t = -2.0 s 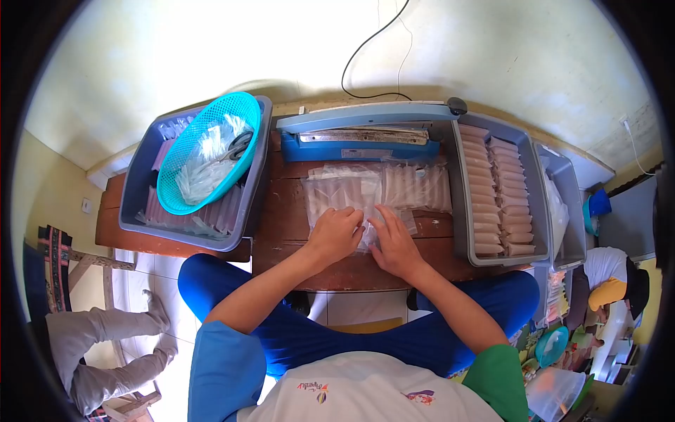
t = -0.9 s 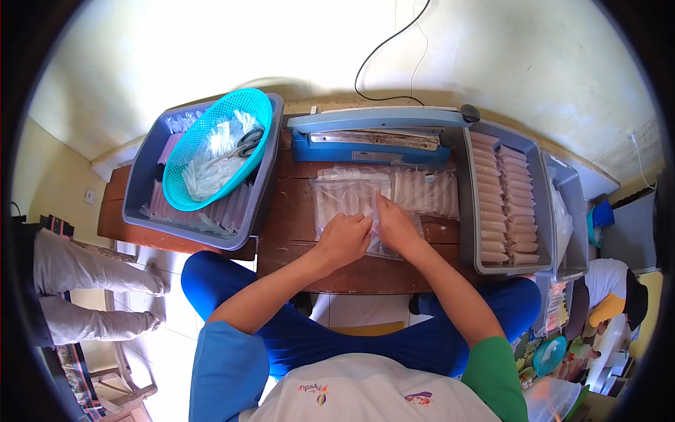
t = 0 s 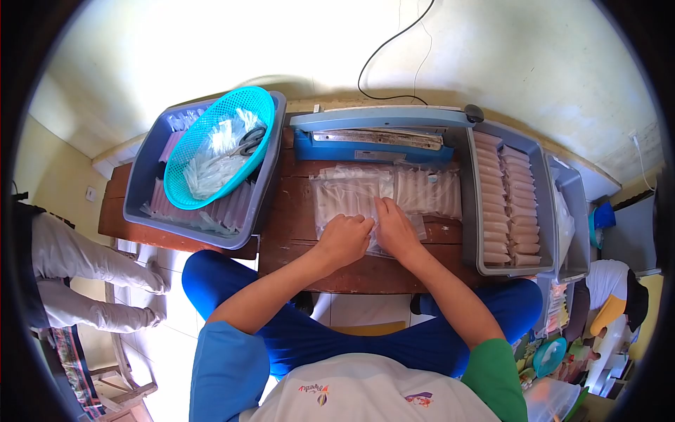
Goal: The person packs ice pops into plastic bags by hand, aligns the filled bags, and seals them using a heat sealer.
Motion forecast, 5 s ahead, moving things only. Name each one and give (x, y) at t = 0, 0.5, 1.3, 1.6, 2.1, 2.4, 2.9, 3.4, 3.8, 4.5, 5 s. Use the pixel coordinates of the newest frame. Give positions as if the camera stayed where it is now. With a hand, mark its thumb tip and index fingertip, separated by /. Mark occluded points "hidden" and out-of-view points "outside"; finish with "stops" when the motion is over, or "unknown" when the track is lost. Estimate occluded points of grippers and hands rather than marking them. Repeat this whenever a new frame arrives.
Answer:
pale brown ice pop: (487, 138) (487, 138) (487, 138) (487, 138) (487, 138) (487, 138) (487, 138) (492, 147) (491, 153) (488, 162) (413, 203)
left hand: (367, 236)/(365, 233) (362, 236)/(363, 232) (353, 243)/(360, 238) (362, 251)/(363, 242) (452, 202)/(451, 188) (482, 164)/(481, 153) (475, 151)/(476, 144) (476, 152)/(482, 144) (475, 154)/(485, 146) (471, 189)/(472, 166) (401, 237)/(401, 216)
right hand: (382, 221)/(380, 197) (379, 222)/(375, 200) (382, 238)/(382, 234) (383, 250)/(388, 245) (478, 185)/(482, 184) (504, 163)/(507, 158) (494, 160)/(507, 142) (495, 159)/(502, 148) (498, 160)/(502, 154) (500, 164)/(498, 152) (411, 225)/(418, 193)

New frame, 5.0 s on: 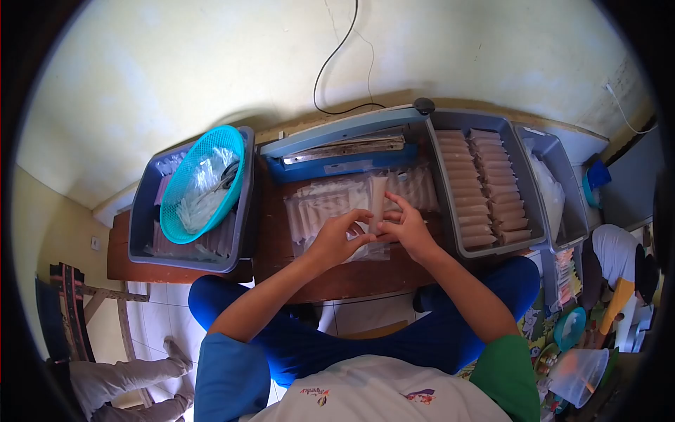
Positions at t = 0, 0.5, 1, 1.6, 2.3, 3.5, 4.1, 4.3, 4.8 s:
pale brown ice pop: (378, 204) (375, 230) (357, 273) (348, 251) (357, 237) hidden hidden hidden hidden
left hand: (372, 237)/(368, 218) (338, 261)/(344, 243) (338, 248)/(337, 246) (339, 243)/(338, 241) (341, 248)/(341, 244) (344, 253)/(344, 250) stops
right hand: (379, 225)/(384, 193) (389, 247)/(381, 245) (378, 290)/(368, 283) (356, 278)/(347, 268) (358, 269)/(361, 251) (362, 258)/(357, 236) (360, 243)/(357, 228) (360, 245)/(355, 234) (358, 235)/(356, 231)

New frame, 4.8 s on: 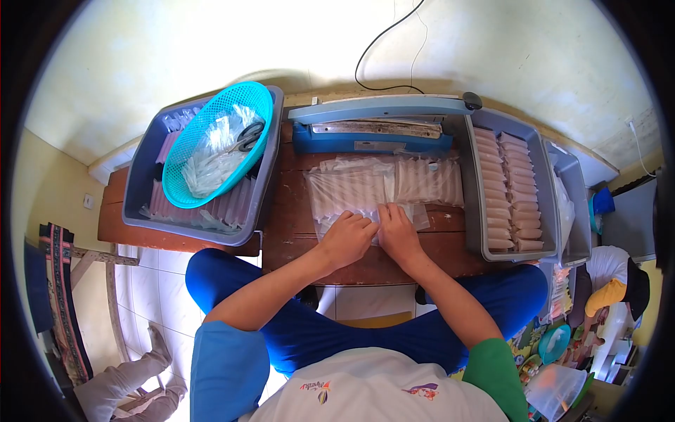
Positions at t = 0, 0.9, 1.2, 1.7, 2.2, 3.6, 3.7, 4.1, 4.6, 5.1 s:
right hand: (384, 220)/(384, 215) (386, 214)/(383, 206) (381, 209)/(380, 194) (379, 209)/(375, 196) (380, 209)/(376, 196) (395, 219)/(389, 208) (396, 223)/(390, 213) stops

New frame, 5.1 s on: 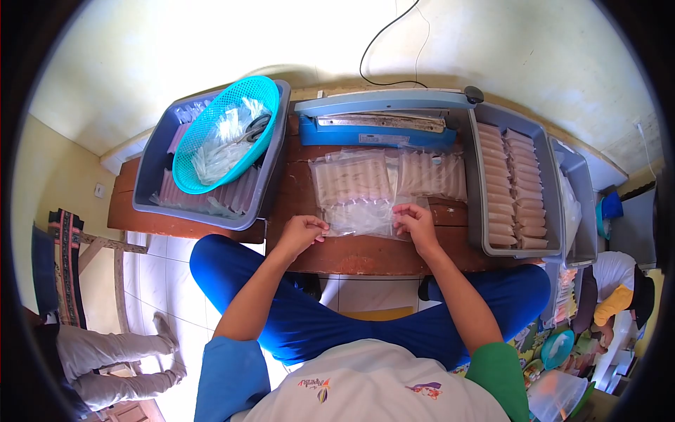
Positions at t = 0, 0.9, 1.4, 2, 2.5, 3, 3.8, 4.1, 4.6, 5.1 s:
clear plastic bag of ice pops: (354, 190) (359, 169) (381, 186) (380, 181) (376, 183) stops
left hand: (322, 232)/(326, 229) (303, 157)/(304, 152) (327, 177)/(332, 175) (332, 165)/(336, 165) (331, 165)/(336, 164) (337, 179)/(336, 154) (340, 177)/(343, 172) (337, 177)/(341, 173) (336, 181)/(341, 173) (333, 173)/(336, 173)
right hand: (396, 218)/(394, 209) (412, 151)/(413, 146) (433, 180)/(431, 184) (426, 180)/(427, 170) (419, 183)/(415, 179) (419, 182)/(415, 178) (412, 191)/(412, 172) (412, 194)/(411, 181) (413, 192)/(413, 180) (421, 188)/(416, 181)

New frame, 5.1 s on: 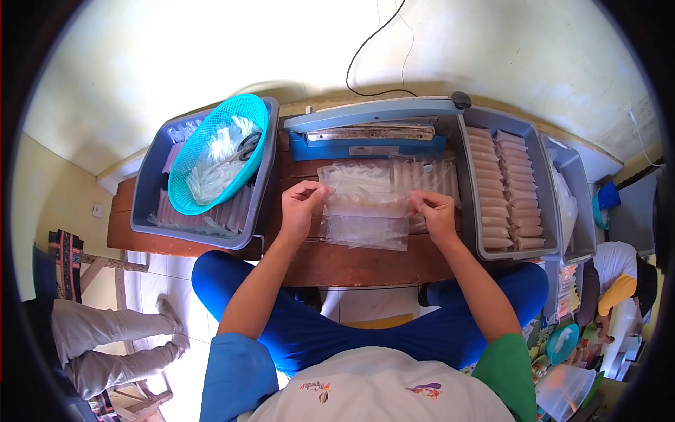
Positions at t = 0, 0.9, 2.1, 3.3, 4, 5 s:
clear plastic bag of ice pops: (367, 198) (375, 200) (384, 164) (379, 161) stops
left hand: (324, 189)/(327, 189) (324, 170)/(329, 170) (349, 126)/(349, 131) (340, 131)/(335, 135) (357, 154)/(356, 153) (359, 143)/(358, 147)
right hand: (412, 198)/(407, 191) (429, 182)/(422, 185) (423, 141)/(419, 146) (415, 132)/(416, 134) (416, 130)/(415, 132) (399, 160)/(409, 154)

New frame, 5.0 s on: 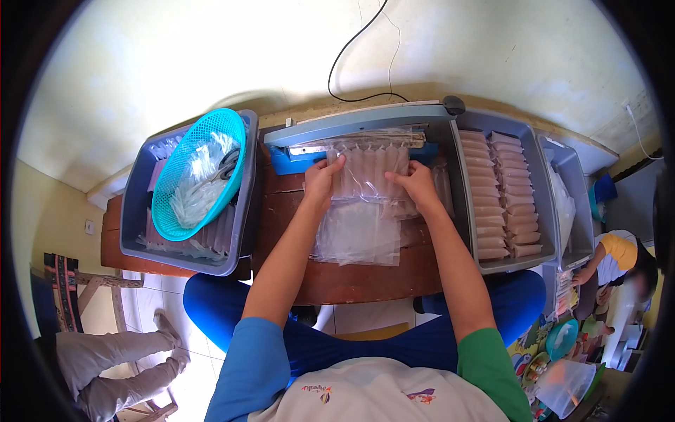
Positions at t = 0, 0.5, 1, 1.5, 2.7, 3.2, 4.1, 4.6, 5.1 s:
left hand: (344, 156)/(344, 159) (337, 152)/(340, 165) (338, 152)/(341, 162) (333, 147)/(326, 152) (340, 149)/(343, 157) (342, 159)/(349, 161) (333, 178)/(351, 165) (349, 175)/(367, 165) (355, 172)/(372, 162)

